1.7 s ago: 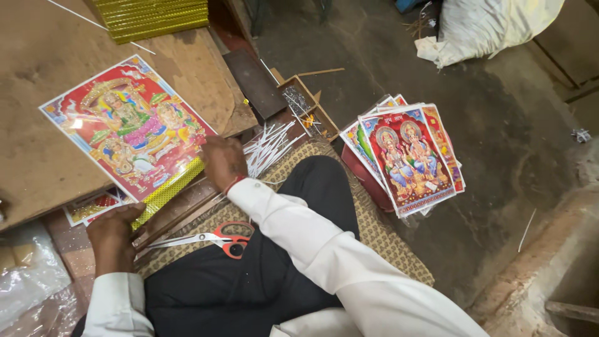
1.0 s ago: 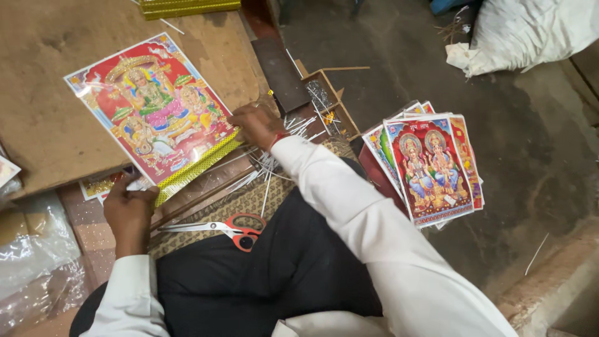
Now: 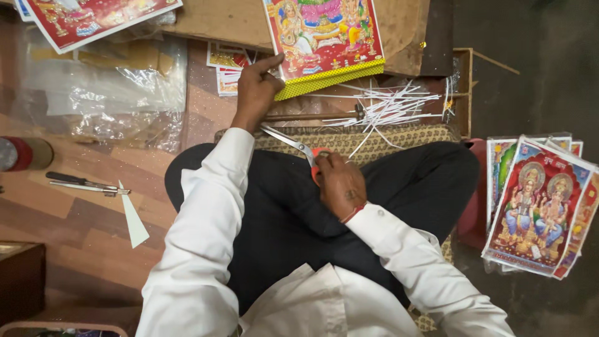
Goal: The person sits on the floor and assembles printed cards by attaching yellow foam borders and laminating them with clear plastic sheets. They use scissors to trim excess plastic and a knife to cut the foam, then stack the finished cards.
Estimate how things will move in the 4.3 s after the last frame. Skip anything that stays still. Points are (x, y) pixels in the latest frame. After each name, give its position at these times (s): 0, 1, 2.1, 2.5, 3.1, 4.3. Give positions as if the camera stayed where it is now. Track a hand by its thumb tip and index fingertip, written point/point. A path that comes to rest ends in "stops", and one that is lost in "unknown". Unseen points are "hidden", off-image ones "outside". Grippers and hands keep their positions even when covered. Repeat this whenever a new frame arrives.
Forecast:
red deity card with yellow border: (323, 23) (326, 26) (318, 3) (318, 4) outside (365, 107)
orange-handled scissors: (307, 153) (299, 136) (305, 148) (316, 151) stops
yellow patterned tape roll: hidden hidden (236, 31) (231, 26) (220, 16) (220, 16)
left hand: (280, 85)/(281, 56) (278, 81)/(283, 51) (244, 35)/outside (233, 11)/outside (296, 18)/outside (309, 93)/(309, 95)
right hand: (316, 178)/(317, 163) (298, 151)/(290, 143) (317, 138)/(320, 116) (301, 65)/(296, 63) (386, 82)/(387, 63) (444, 95)/(433, 98)

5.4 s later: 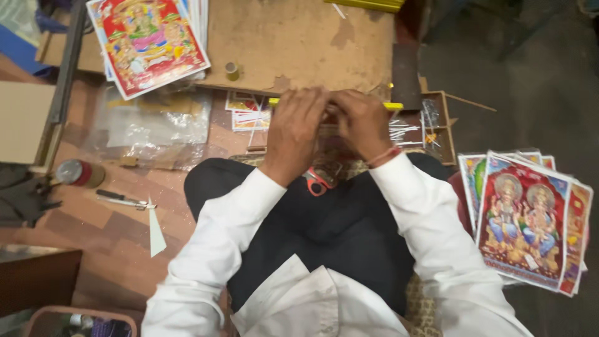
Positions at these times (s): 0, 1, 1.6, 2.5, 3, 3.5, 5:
red deity card with yellow border: (332, 122) (317, 105) (314, 87) (298, 81) stops
yellow patterned tape roll: (231, 70) (231, 70) (231, 70) (231, 70) hidden hidden (292, 103)
left hand: (315, 119)/(320, 95) (259, 46)/(259, 48) (289, 140)/(290, 134) (264, 115)/(260, 111) (265, 113)/(263, 112) (270, 112)/(263, 112) (290, 117)/(287, 111)
right hand: (336, 107)/(330, 98) (360, 115)/(357, 114) (358, 109)/(349, 110) (342, 113)/(343, 108) (346, 109)/(349, 105) (347, 109)/(349, 105) (345, 118)/(344, 116)

